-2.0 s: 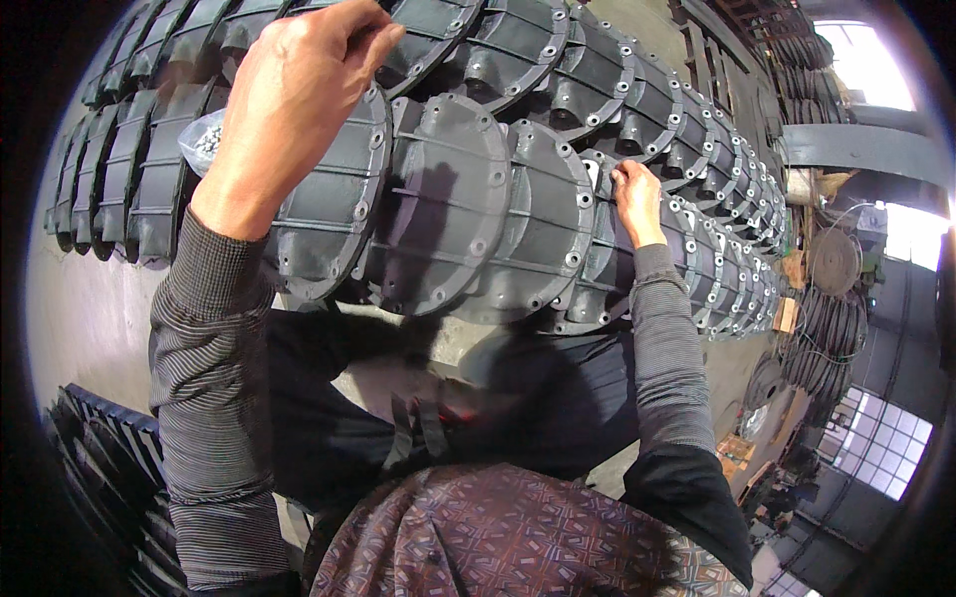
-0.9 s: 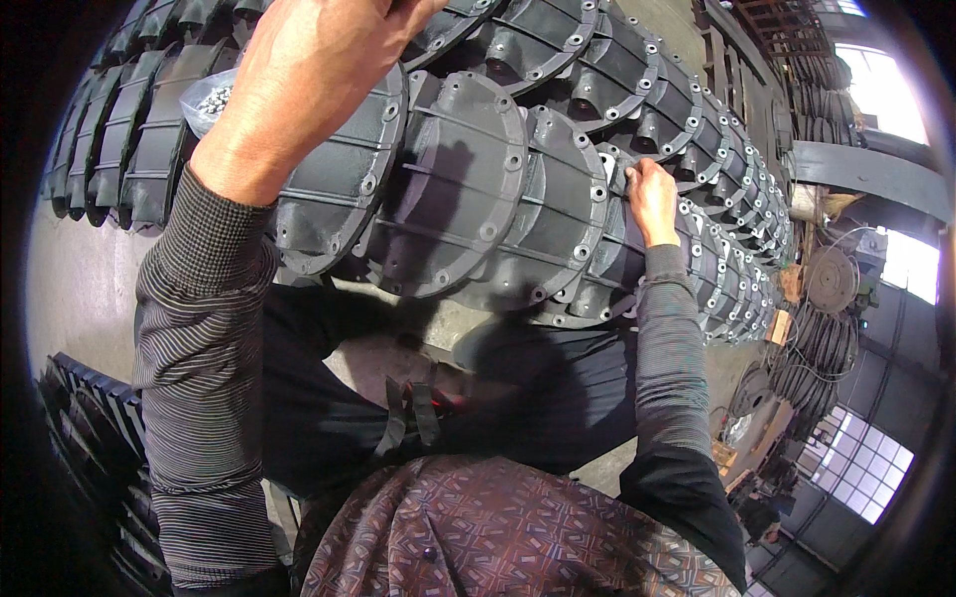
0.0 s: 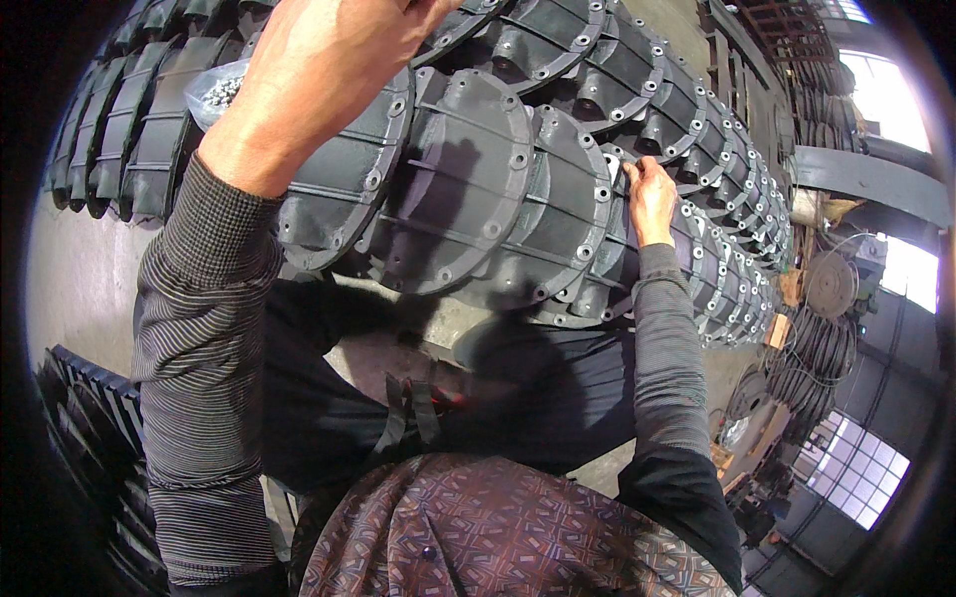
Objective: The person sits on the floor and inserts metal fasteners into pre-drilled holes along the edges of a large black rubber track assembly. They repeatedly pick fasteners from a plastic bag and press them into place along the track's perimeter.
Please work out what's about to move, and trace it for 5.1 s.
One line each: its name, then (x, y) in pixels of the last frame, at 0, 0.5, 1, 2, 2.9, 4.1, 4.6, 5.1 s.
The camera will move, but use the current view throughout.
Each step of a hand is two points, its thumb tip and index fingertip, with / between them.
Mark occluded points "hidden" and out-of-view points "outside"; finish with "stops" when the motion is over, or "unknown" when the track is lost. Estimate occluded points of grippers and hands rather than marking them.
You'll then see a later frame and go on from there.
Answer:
left hand: outside/(426, 5) outside/(421, 11) outside/(425, 14) outside/(424, 13) (513, 61)/(478, 55) outside outside outside
right hand: (627, 165)/(640, 171) (635, 169)/(640, 169) (638, 175)/(638, 168) (637, 174)/(641, 168) (616, 122)/(618, 145) (219, 96)/(222, 91) (579, 116)/(573, 111) (567, 130)/(569, 122)

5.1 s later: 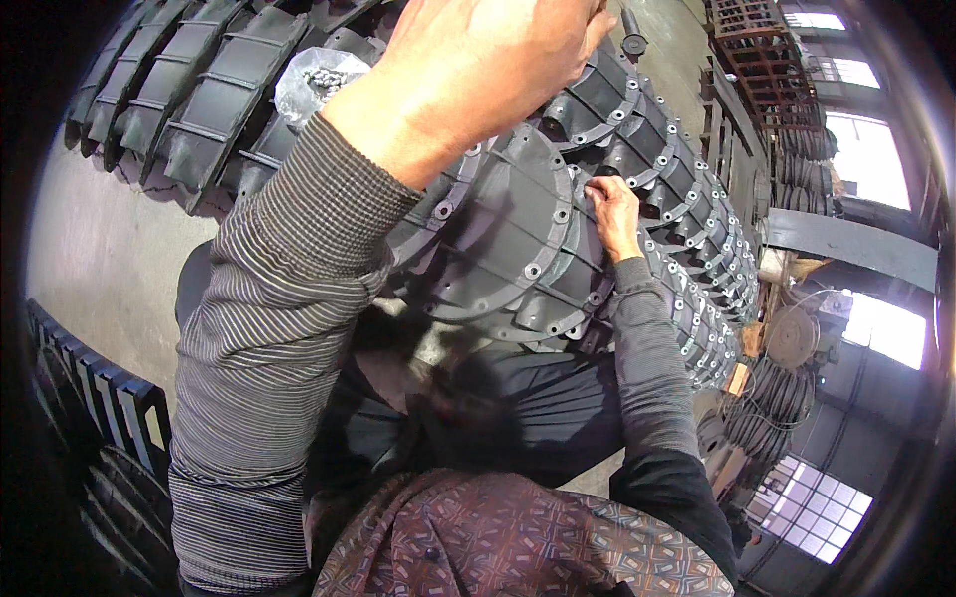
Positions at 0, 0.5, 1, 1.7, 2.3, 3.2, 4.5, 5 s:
small metal fastener: hidden hidden hidden hidden hidden (486, 180) (535, 140) (533, 142)
left hand: (602, 11)/(559, 18) (599, 9)/(562, 21) (600, 15)/(562, 25) (605, 15)/(562, 16) (596, 26)/(569, 22) (576, 16)/(553, 5) outside outside
right hand: (590, 191)/(593, 184) (590, 188)/(592, 183) (584, 177)/(597, 186) (587, 180)/(599, 181) (322, 92)/(329, 91) (486, 183)/(490, 168) (538, 146)/(538, 140) (538, 143)/(540, 134)

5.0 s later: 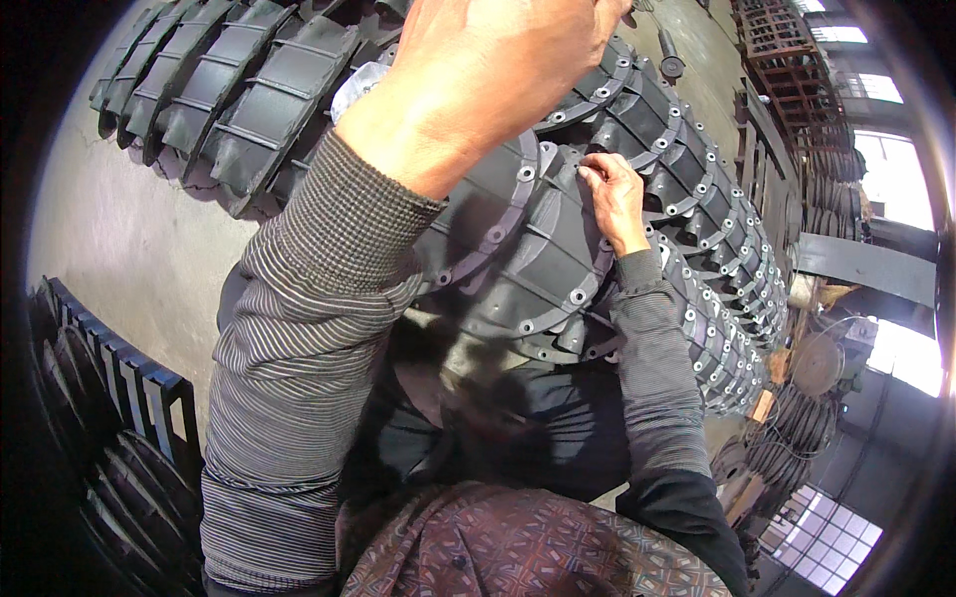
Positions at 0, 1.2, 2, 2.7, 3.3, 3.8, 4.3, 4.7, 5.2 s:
left hand: outside outside/(572, 8) outside/(577, 3) outside/(570, 14) outside/(579, 12) outside/(574, 7) (622, 25)/(587, 24) (670, 127)/(645, 123) (633, 17)/(609, 10)
right hand: (586, 170)/(588, 161) (579, 169)/(582, 165) (572, 159)/(586, 164) (584, 170)/(588, 165) (581, 160)/(584, 161) (577, 161)/(590, 163) (580, 165)/(588, 159) (475, 108)/(479, 93) (354, 99)/(363, 93)

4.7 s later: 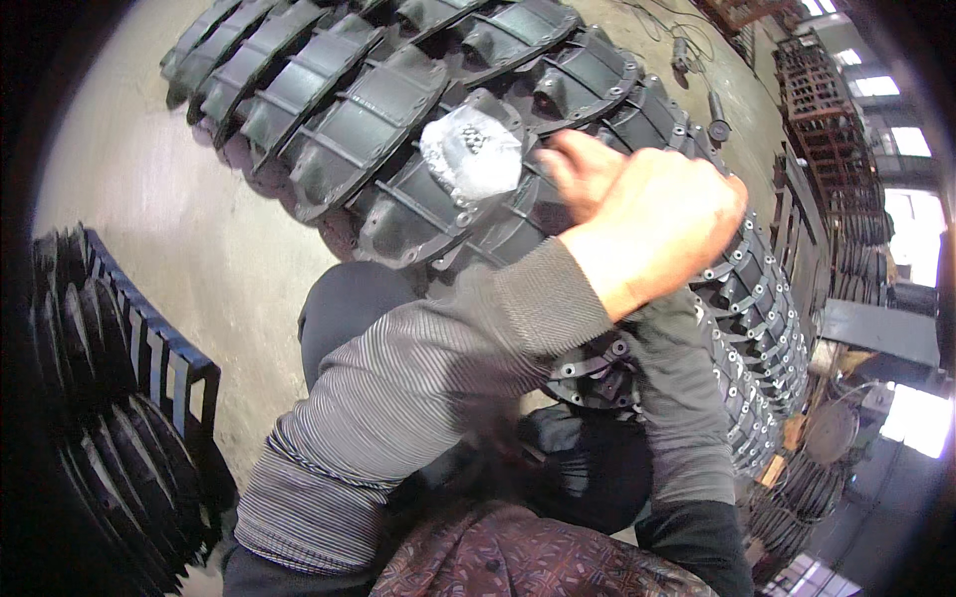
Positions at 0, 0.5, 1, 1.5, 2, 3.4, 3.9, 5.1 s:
small metal fastener: hidden hidden (575, 194) (575, 165) (568, 149) (553, 148) (551, 148) hidden
left hand: (721, 208)/(701, 202) (705, 115)/(685, 102) (697, 79)/(674, 75) (675, 33)/(648, 40) outside/(630, 7) outside outside outside/(625, 5)
right hand: (551, 164)/(556, 150) (440, 135)/(447, 131) (576, 201)/(573, 192) (583, 163)/(574, 156) (575, 151)/(574, 143) (555, 153)/(559, 148) stops

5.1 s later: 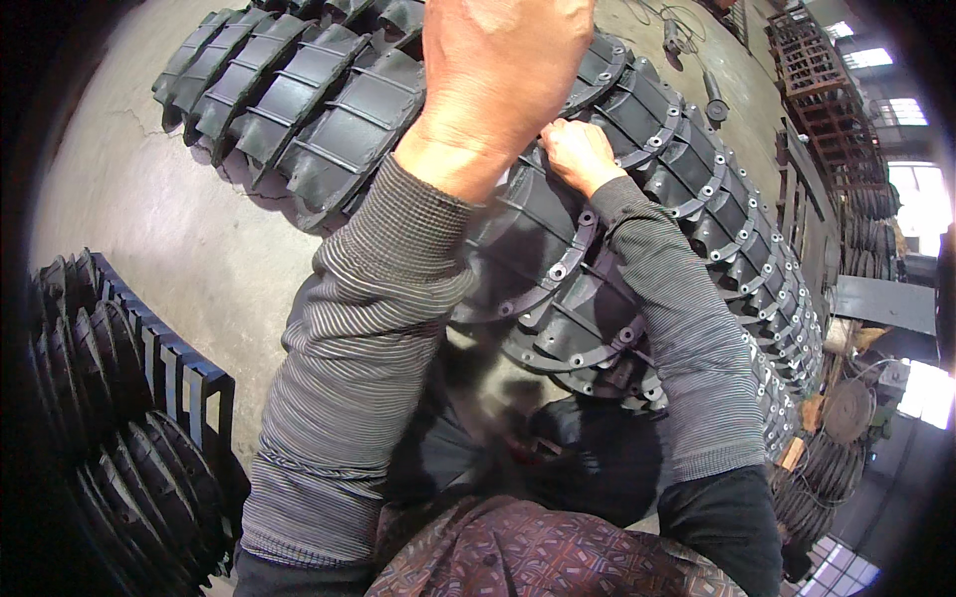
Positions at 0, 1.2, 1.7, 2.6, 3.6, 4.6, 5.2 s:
small metal fastener: hidden hidden (489, 89) (462, 86) hidden hidden hidden
small metal fastener: hidden hidden hidden hidden hidden (420, 211) (377, 190)
left hand: outside (652, 28)/(628, 39) (755, 195)/(744, 188) (747, 179)/(736, 173) (734, 150)/(720, 146) outside outside
right hand: (544, 140)/(551, 140) (463, 126)/(455, 116) (494, 91)/(491, 84) (471, 91)/(473, 88) (454, 150)/(464, 143) (429, 206)/(418, 209) (379, 218)/(378, 214)

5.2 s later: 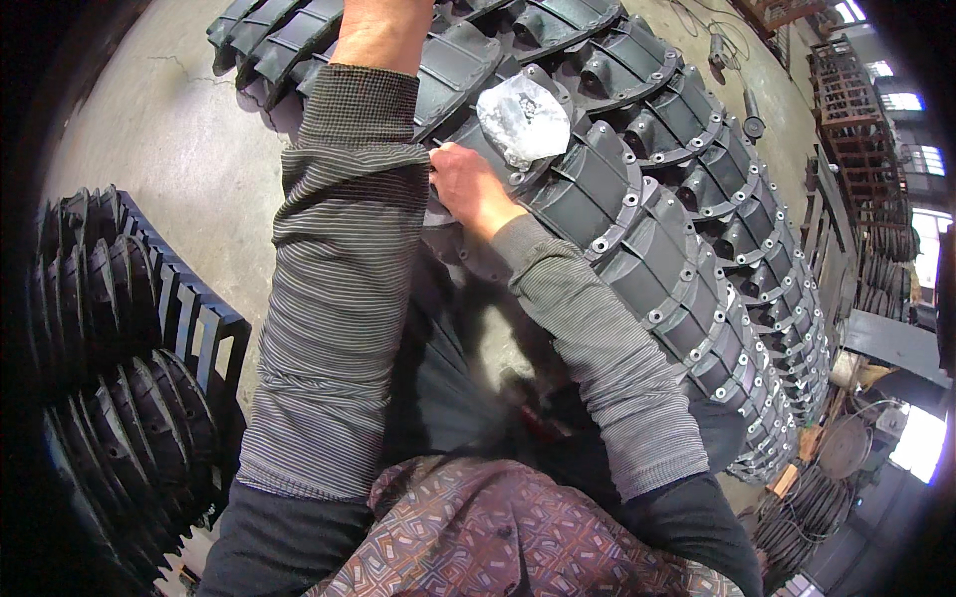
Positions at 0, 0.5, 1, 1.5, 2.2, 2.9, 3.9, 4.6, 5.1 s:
right hand: (433, 174)/(432, 171) (418, 176)/(415, 172) (425, 173)/(423, 170) (423, 172)/(426, 172) (426, 172)/(419, 170) (427, 173)/(421, 171) (416, 168)/(415, 168) (426, 172)/(424, 166) (455, 176)/(452, 168)

